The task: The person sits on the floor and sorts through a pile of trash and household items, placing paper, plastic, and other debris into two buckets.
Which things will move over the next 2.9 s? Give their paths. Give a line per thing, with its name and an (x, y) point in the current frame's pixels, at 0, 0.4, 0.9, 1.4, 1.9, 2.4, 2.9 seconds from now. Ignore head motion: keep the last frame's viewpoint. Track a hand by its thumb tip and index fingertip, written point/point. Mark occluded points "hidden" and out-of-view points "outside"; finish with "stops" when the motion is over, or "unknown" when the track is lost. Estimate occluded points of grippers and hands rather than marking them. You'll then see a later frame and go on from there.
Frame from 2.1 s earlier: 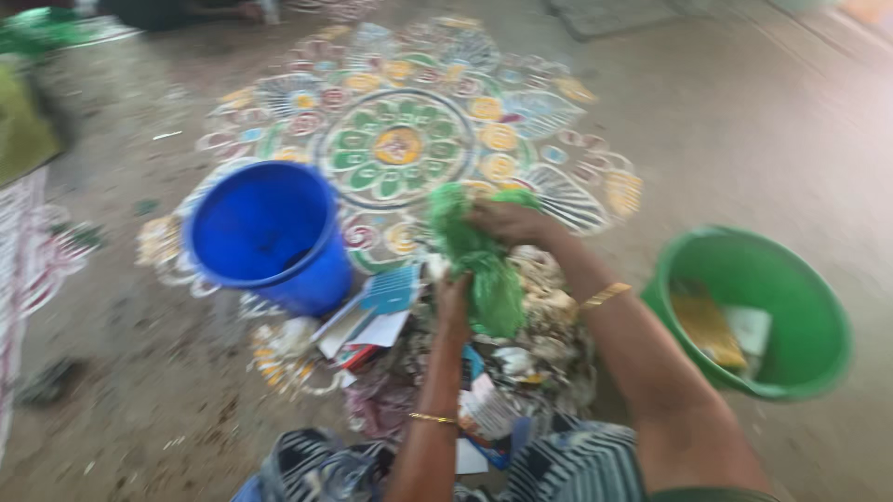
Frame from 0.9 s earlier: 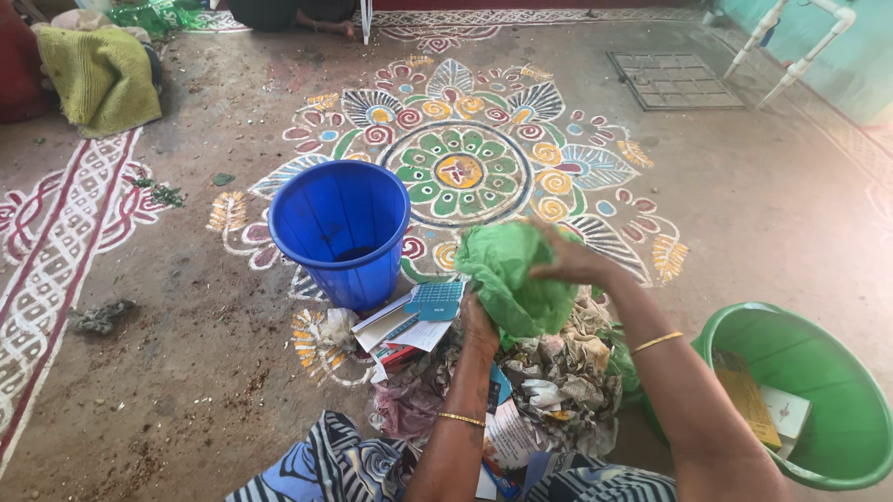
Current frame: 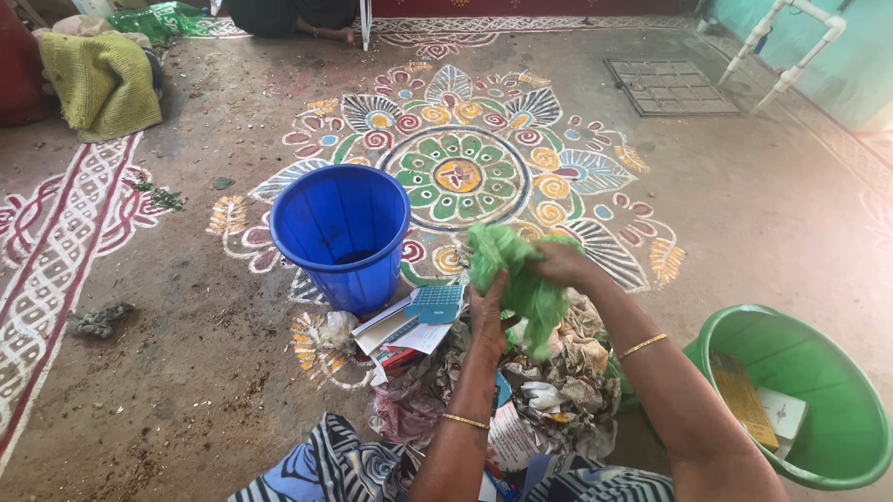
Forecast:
green plastic bag: (516, 283) (512, 289) (503, 280) (534, 263) (749, 303) (708, 402) (698, 388)
left hand: (506, 276)/(481, 274) (506, 282)/(488, 268) (496, 276)/(484, 264) (538, 292)/(521, 269) (508, 288)/(505, 284) (509, 306)/(506, 302) (514, 304)/(513, 303)
right hand: (529, 262)/(529, 257) (516, 293)/(508, 278) (516, 261)/(508, 248) (535, 261)/(525, 238) (774, 305)/(757, 282) (694, 373)/(683, 358) (695, 378)/(684, 359)

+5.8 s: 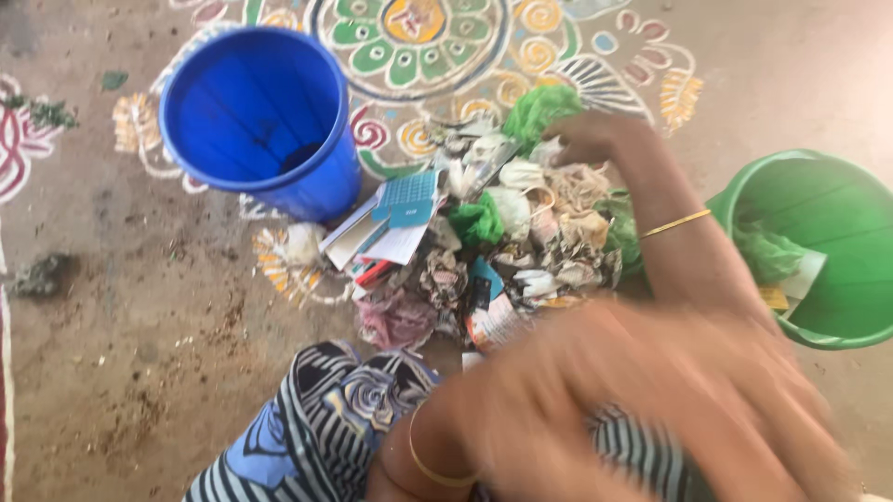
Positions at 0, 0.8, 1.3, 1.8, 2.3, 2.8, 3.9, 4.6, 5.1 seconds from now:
crumpled grey-white paper: hidden (568, 186) (561, 170) (534, 178) (513, 184) (503, 179) (504, 175) (747, 194) hidden
left hand: outside (506, 170)/(505, 170) (501, 194)/(501, 193) (509, 206)/(512, 192) (512, 198)/(497, 183) (505, 192)/(492, 176) (470, 165)/(501, 158) (518, 185)/(523, 192) (532, 200)/(534, 203)
right hand: (560, 162)/(550, 132) (535, 237)/(535, 232) (567, 171)/(554, 158) (555, 169)/(528, 149) (525, 165)/(520, 164) (522, 187)/(503, 151) (515, 170)/(498, 157) (762, 192)/(759, 175) (706, 261)/(698, 252)

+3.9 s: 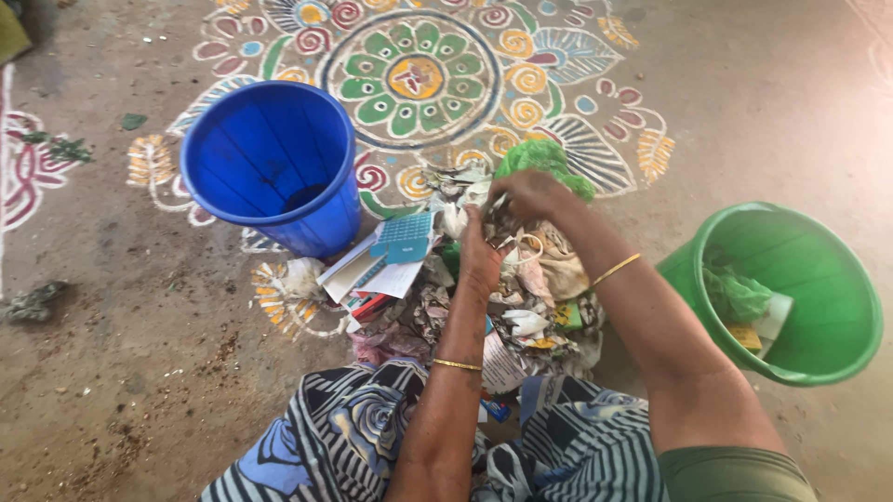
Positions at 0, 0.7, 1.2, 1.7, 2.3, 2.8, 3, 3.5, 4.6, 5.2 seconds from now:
crumpled grey-white paper: (498, 216) (719, 240) hidden hidden hidden hidden hidden hidden hidden hidden
translucent printed plastic wrapper: hidden hidden hidden hidden hidden hidden hidden (512, 353) (516, 210) (483, 212)
left hand: (467, 207)/(495, 201) (510, 227)/(515, 233) (523, 240)/(525, 244) (524, 244)/(525, 246) (518, 240)/(521, 244) (493, 243)/(496, 248) (484, 244)/(488, 246) (476, 243)/(480, 248) (509, 220)/(510, 213) (463, 215)/(471, 212)
right hand: (508, 213)/(493, 200) (732, 238)/(729, 223) (686, 302)/(678, 294) (704, 263)/(698, 253) (559, 367)/(541, 338) (550, 332)/(531, 318) (548, 306)/(536, 301) (506, 391)/(496, 386) (529, 202)/(530, 175) (560, 221)/(539, 207)

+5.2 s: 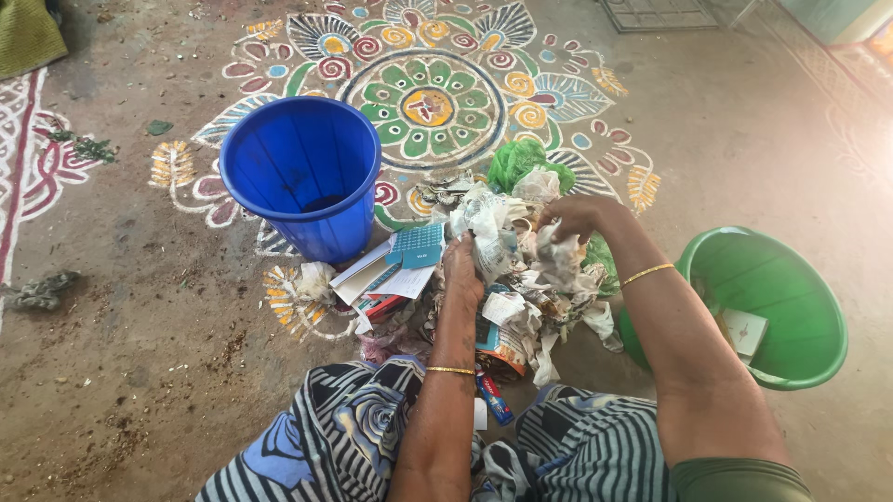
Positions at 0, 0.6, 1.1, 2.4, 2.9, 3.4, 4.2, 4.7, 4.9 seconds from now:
translucent printed plastic wrapper: (486, 229) (498, 224) (492, 222) (528, 219) (748, 251) (738, 270) (721, 302) stops
left hand: (468, 230)/(474, 228) (485, 228)/(488, 227) (473, 230)/(476, 226) (495, 232)/(499, 234) (484, 242)/(488, 242) (480, 252)/(483, 250) (481, 258)/(484, 259) (473, 255)/(477, 253) (475, 253)/(479, 252)
right hand: (556, 241)/(538, 228) (522, 224)/(522, 218) (523, 214)/(523, 201) (543, 204)/(528, 176) (782, 240)/(772, 220) (689, 311)/(691, 309) (718, 278)/(723, 274) (528, 232)/(521, 227) (546, 257)/(545, 256)

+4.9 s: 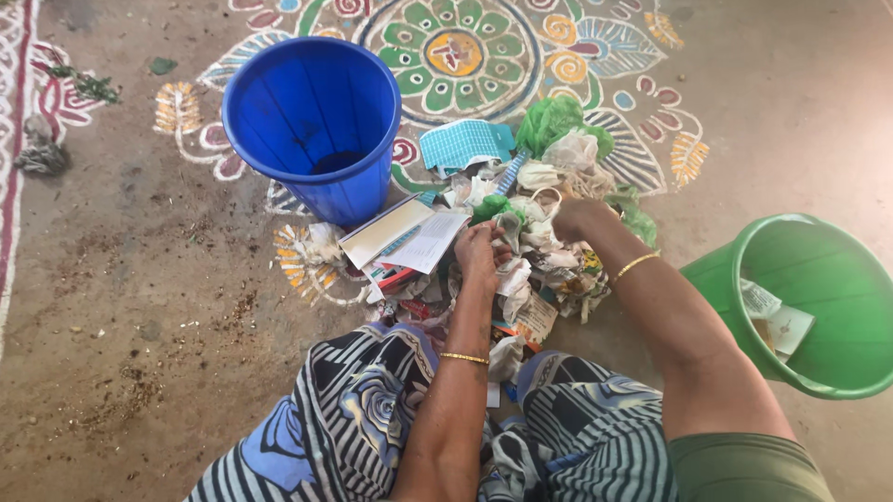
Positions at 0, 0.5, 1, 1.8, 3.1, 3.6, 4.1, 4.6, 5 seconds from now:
small white plastic bag: (539, 230) (540, 228) (548, 224) (523, 213) (524, 206) (545, 198) (782, 224) (760, 299) (751, 307)
left hand: (488, 227)/(493, 225) (499, 229)/(500, 231) (537, 237)/(536, 232) (484, 212)/(493, 212) (508, 216)/(513, 211) (498, 215)/(502, 215) (510, 254)/(504, 256) (511, 253)/(503, 254) (506, 243)/(504, 247)
right hand: (564, 236)/(563, 234) (575, 242)/(558, 231) (558, 207)/(552, 199) (533, 197)/(537, 189) (540, 217)/(516, 166) (550, 192)/(535, 181) (768, 201)/(793, 217) (749, 252)/(753, 253) (737, 284)/(735, 268)

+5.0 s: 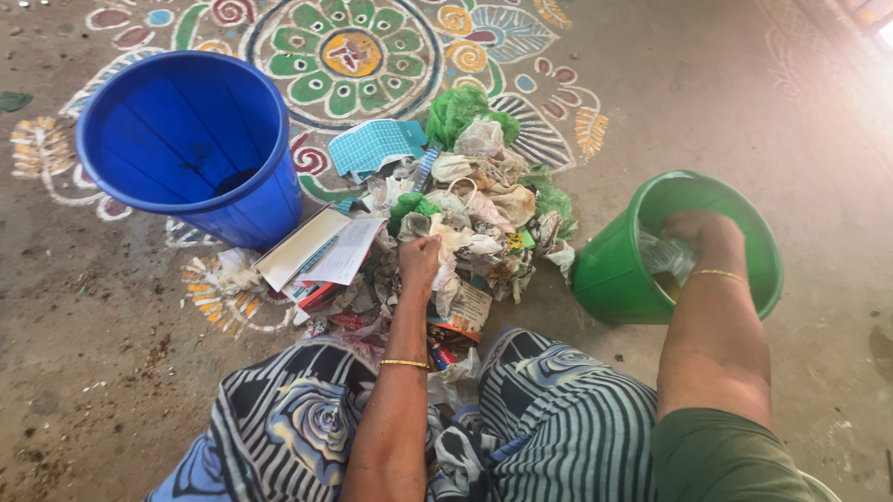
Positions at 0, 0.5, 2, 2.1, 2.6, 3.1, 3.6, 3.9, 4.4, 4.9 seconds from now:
small white plastic bag: (678, 259) (702, 281) (702, 281) (702, 281) (702, 281) (702, 281) (702, 281) (702, 281) (702, 281) hidden
cream plastic bag: (446, 241) (458, 212) (470, 212) (472, 210) (471, 205) (457, 194) (448, 193) (441, 194) (501, 139) (646, 123)
left hand: (440, 238)/(440, 242) (440, 228)/(438, 217) (449, 223)/(444, 214) (439, 217)/(435, 208) (432, 209)/(430, 207) (448, 224)/(450, 209) (425, 215)/(428, 204) (432, 208)/(444, 207) (419, 226)/(421, 221) (423, 237)/(422, 235)
right hand: (664, 240)/(661, 224) (531, 170)/(530, 166) (484, 184)/(470, 183) (491, 181)/(478, 182) (480, 186)/(481, 179) (471, 189)/(460, 157) (478, 176)/(469, 162) (470, 225)/(445, 181) (513, 154)/(520, 145) (660, 119)/(645, 115)

